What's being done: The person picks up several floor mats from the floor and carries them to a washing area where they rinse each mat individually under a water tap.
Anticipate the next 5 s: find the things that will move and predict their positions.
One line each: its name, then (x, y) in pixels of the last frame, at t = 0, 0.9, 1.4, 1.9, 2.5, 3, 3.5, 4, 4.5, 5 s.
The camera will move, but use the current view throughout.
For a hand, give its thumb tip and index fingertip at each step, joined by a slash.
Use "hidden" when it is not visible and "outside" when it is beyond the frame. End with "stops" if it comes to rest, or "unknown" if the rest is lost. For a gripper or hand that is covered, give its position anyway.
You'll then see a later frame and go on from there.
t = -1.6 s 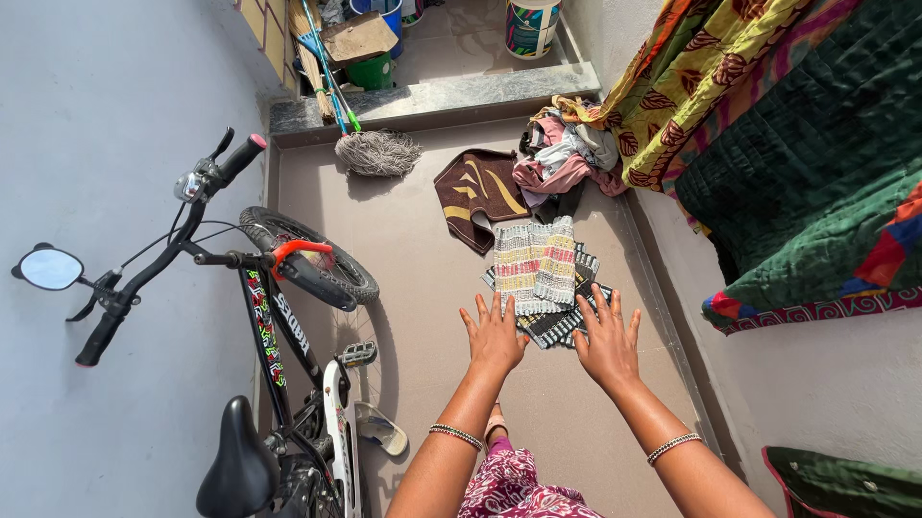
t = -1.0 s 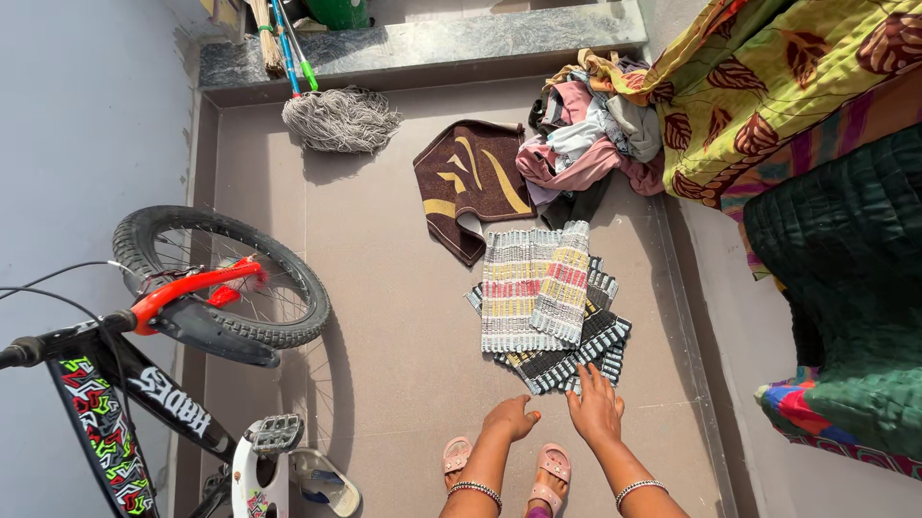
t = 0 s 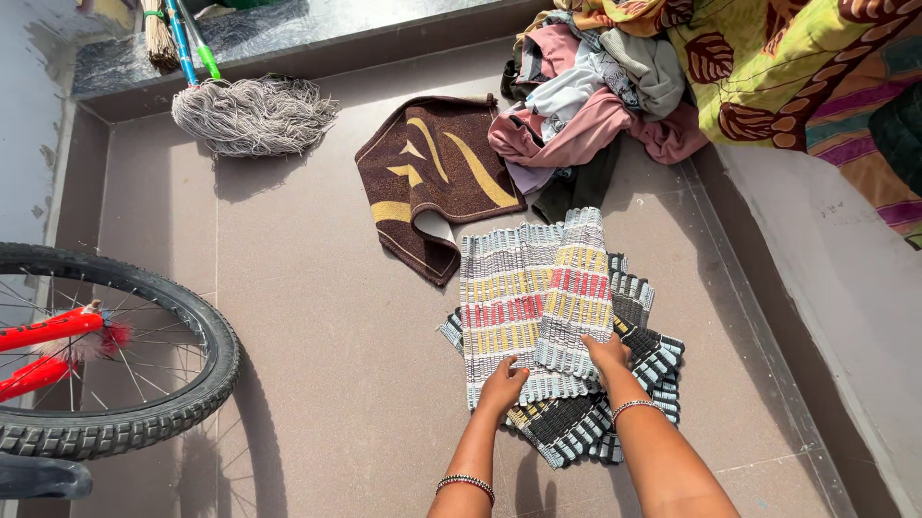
light grey striped woven mat: (533, 307) (463, 306) (434, 263) (427, 273) (429, 290) (441, 324) (355, 291) (422, 328) (393, 299) (324, 304)
black striped woven mat: (598, 396) (568, 381) (549, 381) (572, 304) (546, 333) (560, 316) (578, 321) (539, 361) (495, 350) (445, 264)
black striped woven mat: (630, 305) (630, 305) (630, 305) (630, 305) (630, 305) (630, 305) (630, 305) (630, 305) (630, 305) (572, 356)
left hand: (523, 369)/(509, 356) (471, 299)/(474, 287) (446, 310)/(424, 297) (432, 285)/(403, 272) (419, 286)/(405, 277) (409, 286)/(396, 271) (336, 325)/(327, 302) (450, 288)/(438, 273) (430, 287)/(394, 268) (406, 295)/(380, 275)
right hand: (582, 338)/(613, 327) (604, 355)/(630, 336) (607, 382)/(648, 350) (653, 278)/(660, 265) (568, 337)/(571, 321) (607, 366)/(643, 339) (617, 357)/(635, 351) (501, 323)/(500, 294) (542, 297)/(526, 296) (612, 372)/(624, 372)

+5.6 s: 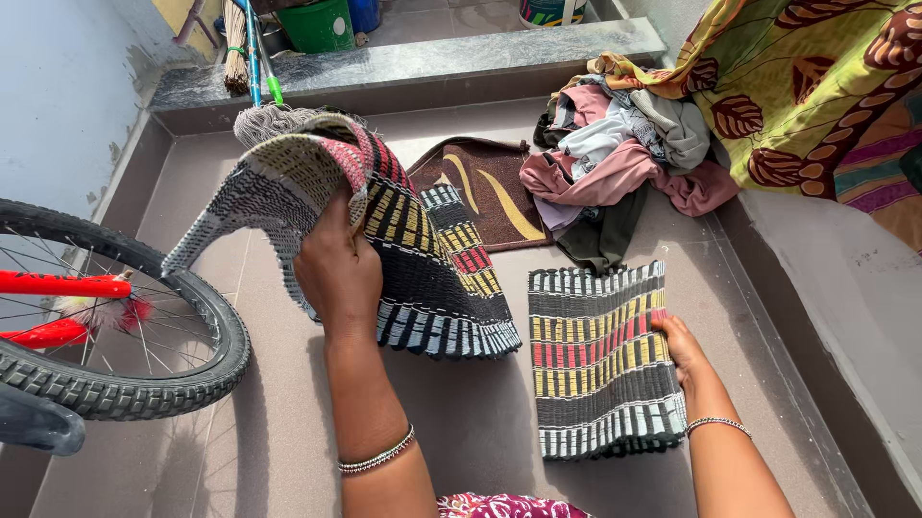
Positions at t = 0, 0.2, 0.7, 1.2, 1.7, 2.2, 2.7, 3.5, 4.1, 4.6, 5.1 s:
light grey striped woven mat: (281, 187) (309, 232) (430, 307) (385, 266) (277, 259) (335, 296) (334, 325) (330, 308) (254, 183) (213, 186) (369, 23)
black striped woven mat: (425, 259) (446, 280) (518, 348) (433, 304) (328, 285) (373, 299) (375, 332) (364, 290) (277, 165) (240, 160) outside
black striped woven mat: (602, 357) (619, 275) (534, 369) (397, 360) (122, 333) (332, 270) (357, 290) (307, 229) outside hidden hidden
brown mat with yellow pattern: (487, 190) (487, 190) (487, 190) (487, 190) (487, 190) (487, 190) (489, 185) (464, 208) (298, 117) (329, 168) outside
left hand: (351, 230)/(348, 185) (398, 250)/(389, 212) (515, 266)/(483, 253) (422, 270)/(412, 276) (325, 264)/(317, 279) (381, 295)/(368, 314) (378, 338)/(366, 354) (368, 271)/(372, 276) (333, 180)/(344, 184) (397, 73)/(409, 95) outside/(466, 2)
right hand: (653, 321)/(646, 320) (669, 240)/(662, 233) (515, 287)/(510, 272) (472, 247)/(452, 246) (447, 240)/(448, 239) (465, 295)/(467, 279) (477, 270)/(479, 264) (411, 249)/(396, 244) (357, 177)/(325, 164) (415, 149)/(383, 154) (535, 4)/(502, 13)

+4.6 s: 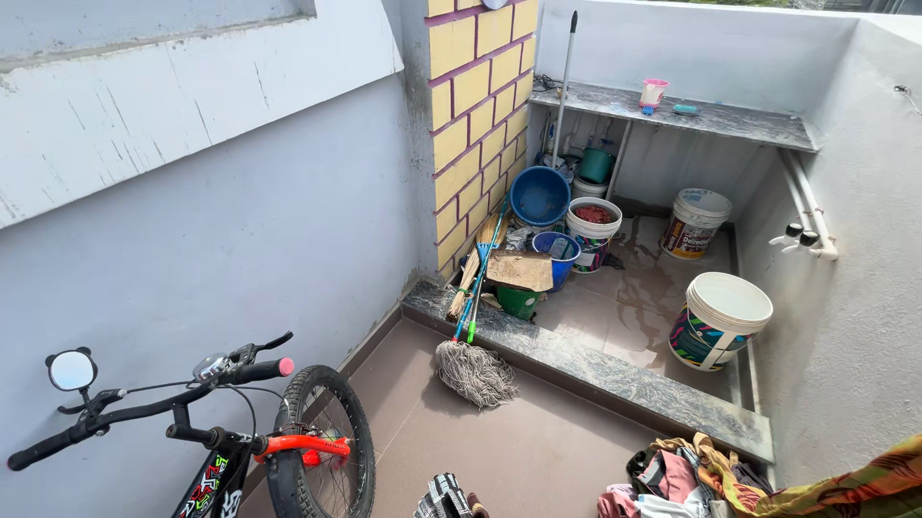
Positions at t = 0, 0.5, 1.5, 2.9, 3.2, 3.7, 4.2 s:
light grey striped woven mat: (429, 507) (520, 481) (562, 277) (659, 202) (668, 190) (652, 202) (648, 185)
black striped woven mat: (444, 498) (537, 470) (577, 294) (671, 216) (681, 202) (669, 206) (660, 195)
black striped woven mat: (457, 499) (553, 472) (585, 310) (678, 222) (688, 209) (678, 211) (665, 201)
brown mat with yellow pattern: (477, 505) (588, 473) (600, 236) (708, 207) (737, 159) (705, 155) (702, 131)
left hand: (525, 495)/(529, 495) (567, 485)/(571, 479) (589, 288)/(594, 308) (682, 225)/(679, 228) (696, 205)/(695, 211) (685, 203)/(689, 218) (667, 186)/(677, 198)
right hand: outside/(505, 511) (597, 515)/(581, 505) (603, 307)/(591, 301) (697, 244)/(694, 243) (700, 211)/(698, 206) (695, 211)/(690, 206) (681, 184)/(675, 181)

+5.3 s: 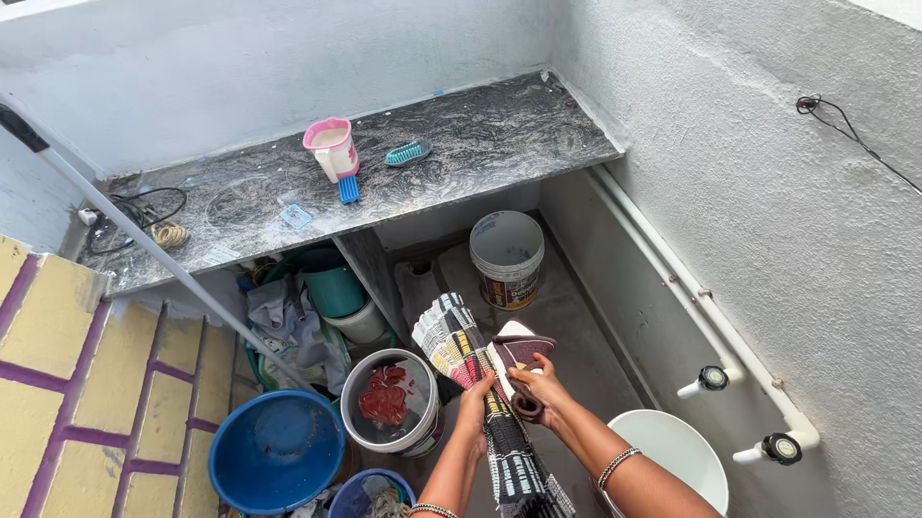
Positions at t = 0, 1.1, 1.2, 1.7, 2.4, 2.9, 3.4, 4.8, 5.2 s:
light grey striped woven mat: (449, 354) (371, 375) (372, 372) (391, 359) (403, 352) (388, 351) (391, 355) (420, 259) (416, 78)
black striped woven mat: (487, 396) (414, 384) (419, 376) (438, 371) (438, 366) (430, 360) (431, 367) (455, 288) (435, 124)
black striped woven mat: (501, 406) (431, 381) (434, 374) (456, 372) (455, 367) (448, 363) (447, 365) (470, 289) (469, 160)
brown mat with yellow pattern: (519, 363) (655, 234) (632, 244) (419, 292) (618, 272) (408, 264) (646, 236) (632, 270) (613, 264)
left hand: (493, 377)/(502, 377) (419, 374)/(425, 376) (424, 374)/(430, 376) (443, 369)/(448, 370) (447, 363)/(452, 365) (446, 359)/(449, 361) (439, 357)/(444, 360) (454, 272)/(460, 275) (446, 103)/(450, 105)
right hand: (511, 370)/(535, 356) (686, 241)/(697, 221) (655, 239)/(662, 219) (477, 296)/(456, 292) (644, 280)/(632, 260) (472, 262)/(458, 247) (679, 270)/(687, 251) (658, 282)/(661, 262) (640, 271)/(647, 252)

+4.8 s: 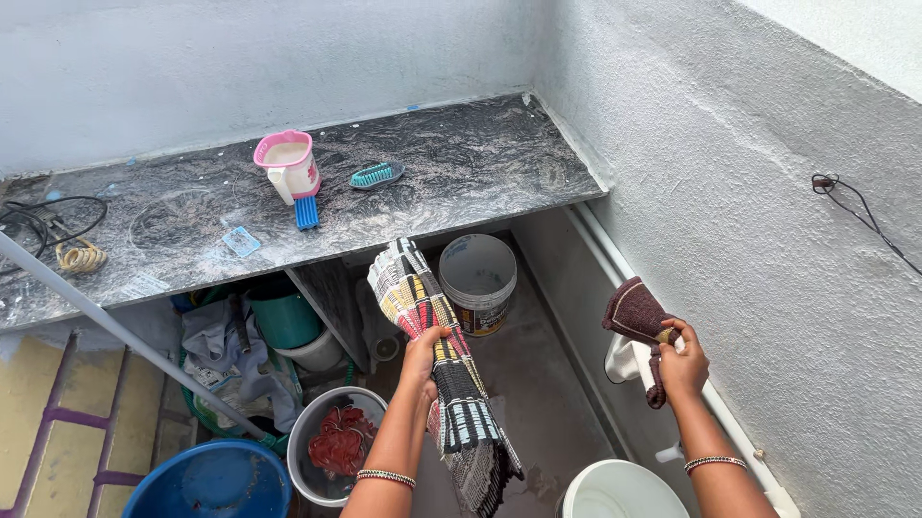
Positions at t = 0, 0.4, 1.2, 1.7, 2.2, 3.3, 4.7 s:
light grey striped woven mat: (405, 305) (413, 105) (444, 93) (418, 139) stops
black striped woven mat: (447, 353) (436, 171) (477, 98) (470, 130) stops
black striped woven mat: (464, 355) (473, 214) (509, 122) (520, 156) stops
brown mat with yellow pattern: (637, 331) (618, 323) (593, 301) (552, 275) (524, 305) (459, 326) (473, 369)
left hand: (445, 329)/(451, 332) (450, 142)/(454, 144) (483, 98)/(456, 51) (539, 252)/(522, 247) (520, 250)/(519, 256) (452, 278)/(456, 285) (453, 339)/(448, 331)
right hand: (665, 348)/(670, 326) (647, 334)/(656, 314) (612, 317)/(624, 301) (560, 287)/(560, 267) (609, 324)/(605, 325) (533, 344)/(536, 327) (499, 353)/(489, 351)

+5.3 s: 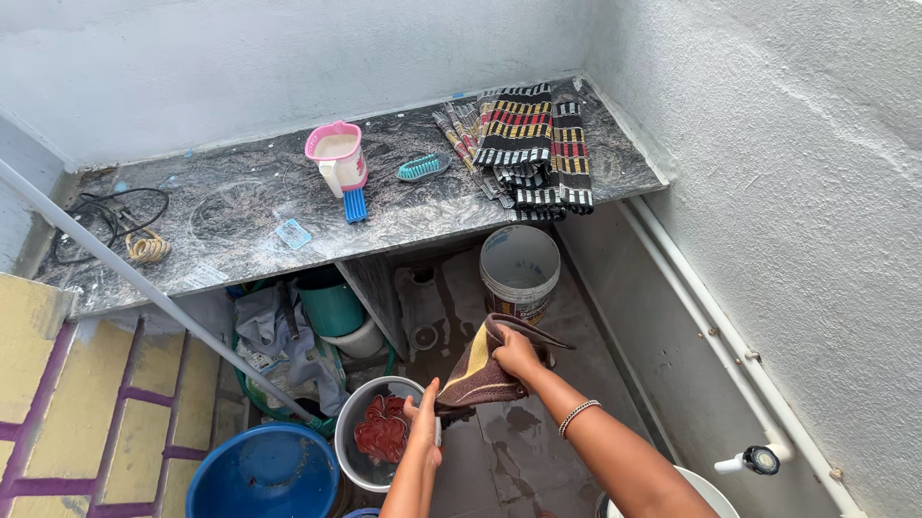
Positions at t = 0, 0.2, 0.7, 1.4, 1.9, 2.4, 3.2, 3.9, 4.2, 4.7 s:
brown mat with yellow pattern: (490, 367) (477, 392) (640, 341) (477, 420) (485, 366) (683, 378) (638, 336) (540, 419) (448, 418) (704, 328)
left hand: (435, 382)/(427, 393) (420, 389)/(414, 399) (530, 351)/(523, 344) (428, 391)/(456, 397) (466, 379)/(453, 367) (558, 389)/(551, 379) (538, 360)/(518, 335) (473, 408)/(484, 406) (459, 381)/(430, 388) (538, 364)/(530, 353)
right hand: (497, 355)/(487, 330) (469, 410)/(437, 398) (767, 360)/(755, 350) (489, 412)/(454, 396) (591, 363)/(582, 357) (702, 368)/(674, 347) (725, 353)/(711, 333) (531, 417)/(501, 417) (540, 385)/(516, 378) (789, 344)/(784, 323)

